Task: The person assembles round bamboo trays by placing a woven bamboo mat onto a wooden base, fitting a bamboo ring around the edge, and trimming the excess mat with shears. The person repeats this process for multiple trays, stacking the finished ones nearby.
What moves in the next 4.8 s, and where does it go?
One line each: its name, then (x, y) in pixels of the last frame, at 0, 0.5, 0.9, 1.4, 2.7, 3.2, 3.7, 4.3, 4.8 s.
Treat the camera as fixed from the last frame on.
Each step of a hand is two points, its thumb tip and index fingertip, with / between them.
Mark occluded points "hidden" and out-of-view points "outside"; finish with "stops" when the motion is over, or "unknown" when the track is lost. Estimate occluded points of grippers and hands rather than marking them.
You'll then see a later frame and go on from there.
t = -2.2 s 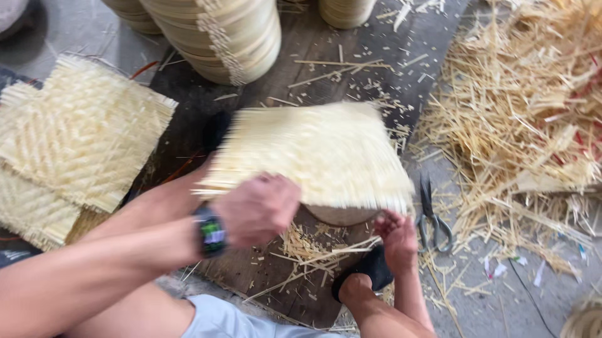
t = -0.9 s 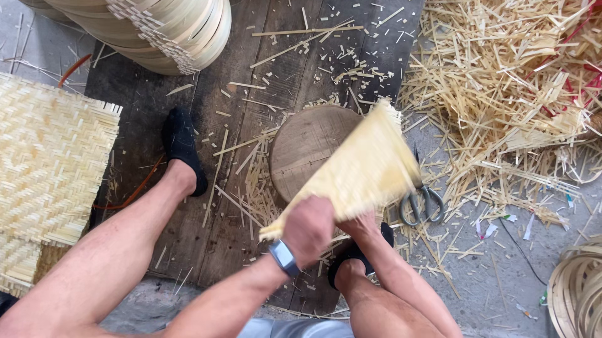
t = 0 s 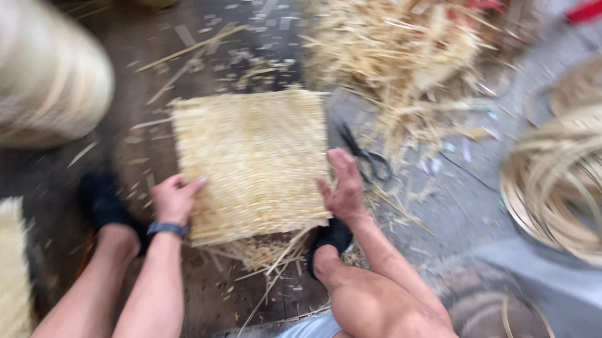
square woven bamboo mat: (252, 164) (235, 168) (235, 166) (244, 165) (245, 168) (249, 177) (247, 165) stops
single bamboo ring: hidden hidden hidden hidden (505, 129) (494, 133) (298, 147) (291, 204) (275, 190)
bunch of bamboo rings: (557, 192) outside (511, 227) (482, 207) (442, 187) stops
left hand: (204, 181)/(196, 180) (190, 184)/(179, 181) (193, 181)/(176, 177) (199, 180)/(183, 176) (200, 182)/(191, 180) (200, 191)/(191, 186) (190, 133)/(226, 131) (219, 172)/(240, 179) (191, 152)/(207, 176)
right hand: (317, 179)/(331, 152) (522, 232)/(554, 228) (415, 231)/(411, 234) (385, 238)/(401, 229) (470, 192)/(502, 182) (472, 116)/(471, 111) (374, 223)/(361, 222) (257, 158)/(293, 133) (288, 110)/(324, 123)

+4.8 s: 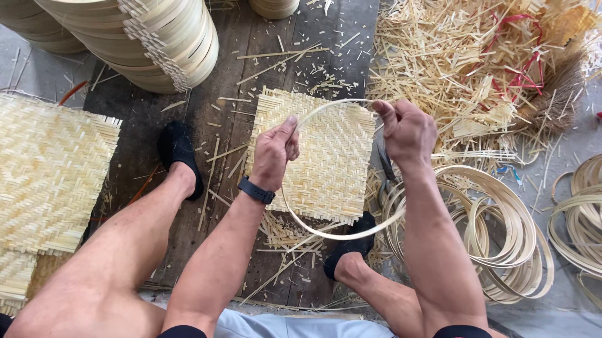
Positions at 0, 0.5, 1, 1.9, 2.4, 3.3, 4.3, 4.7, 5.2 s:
square woven bamboo mat: (313, 156) (313, 156) (313, 156) (313, 156) (313, 156) (313, 156) (307, 146) (312, 146) (312, 141)
single bamboo ring: (344, 169) (344, 155) (331, 149) (303, 145) (306, 149) (306, 152) (308, 152) (313, 150) (311, 148)
left hand: (289, 118)/(294, 141) (275, 119)/(277, 144) (254, 109)/(257, 131) (254, 147)/(248, 129) (254, 147)/(248, 128) (256, 149)/(250, 143) (272, 130)/(264, 113) (310, 106)/(305, 106) (306, 107)/(308, 105)
right hand: (377, 107)/(396, 130) (416, 107)/(401, 141) (414, 128)/(397, 142) (354, 157)/(359, 155) (355, 161)/(359, 156) (353, 164)/(358, 159) (286, 221)/(281, 164) (292, 215)/(287, 177) (277, 206)/(287, 174)

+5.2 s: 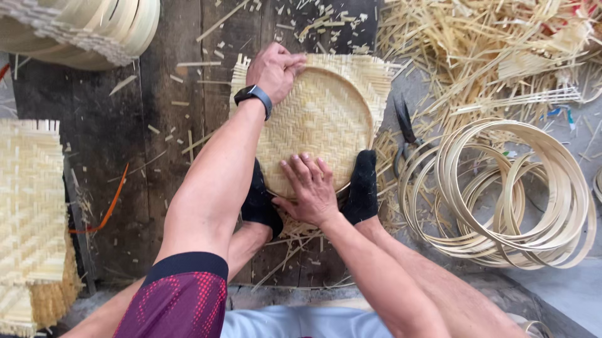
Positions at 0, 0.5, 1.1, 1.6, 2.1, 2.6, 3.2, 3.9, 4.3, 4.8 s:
square woven bamboo mat: (310, 126) (309, 132) (309, 138) (311, 141) (305, 141) (303, 147) (307, 138) (314, 161) (314, 161) (308, 143)
single bamboo ring: (310, 132) (311, 126) (312, 136) (316, 135) (306, 138) (304, 148) (307, 139) (315, 162) (315, 162) (308, 145)
left hand: (302, 66)/(304, 61) (303, 67)/(298, 73) (304, 69)/(295, 78) (290, 65)/(273, 40) (247, 112)/(248, 124) (240, 128)/(242, 149) (246, 124)/(247, 137) (232, 125)/(237, 141) (232, 136)/(231, 144) (243, 142)/(245, 142)
right hand: (276, 200)/(285, 163) (330, 65)/(329, 75) (363, 89)/(357, 108) (280, 51)/(282, 59) (252, 96)/(292, 97) (243, 108)/(265, 100) (260, 146)/(261, 108) (302, 185)/(301, 165) (446, 170)/(452, 151) (357, 150)/(360, 145)

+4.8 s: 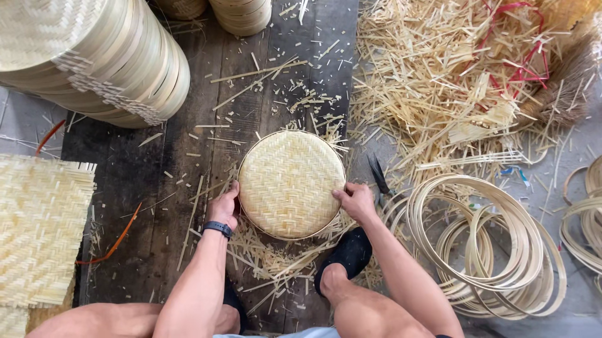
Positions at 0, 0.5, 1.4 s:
square woven bamboo mat: (292, 184) (301, 151) (284, 188)
single bamboo ring: (292, 186) (301, 155) (285, 186)
left hand: (237, 184)/(239, 184) (214, 163)/(223, 154) (279, 196)/(239, 178)
right hand: (335, 193)/(338, 189) (362, 190)/(369, 166) (326, 170)/(342, 144)

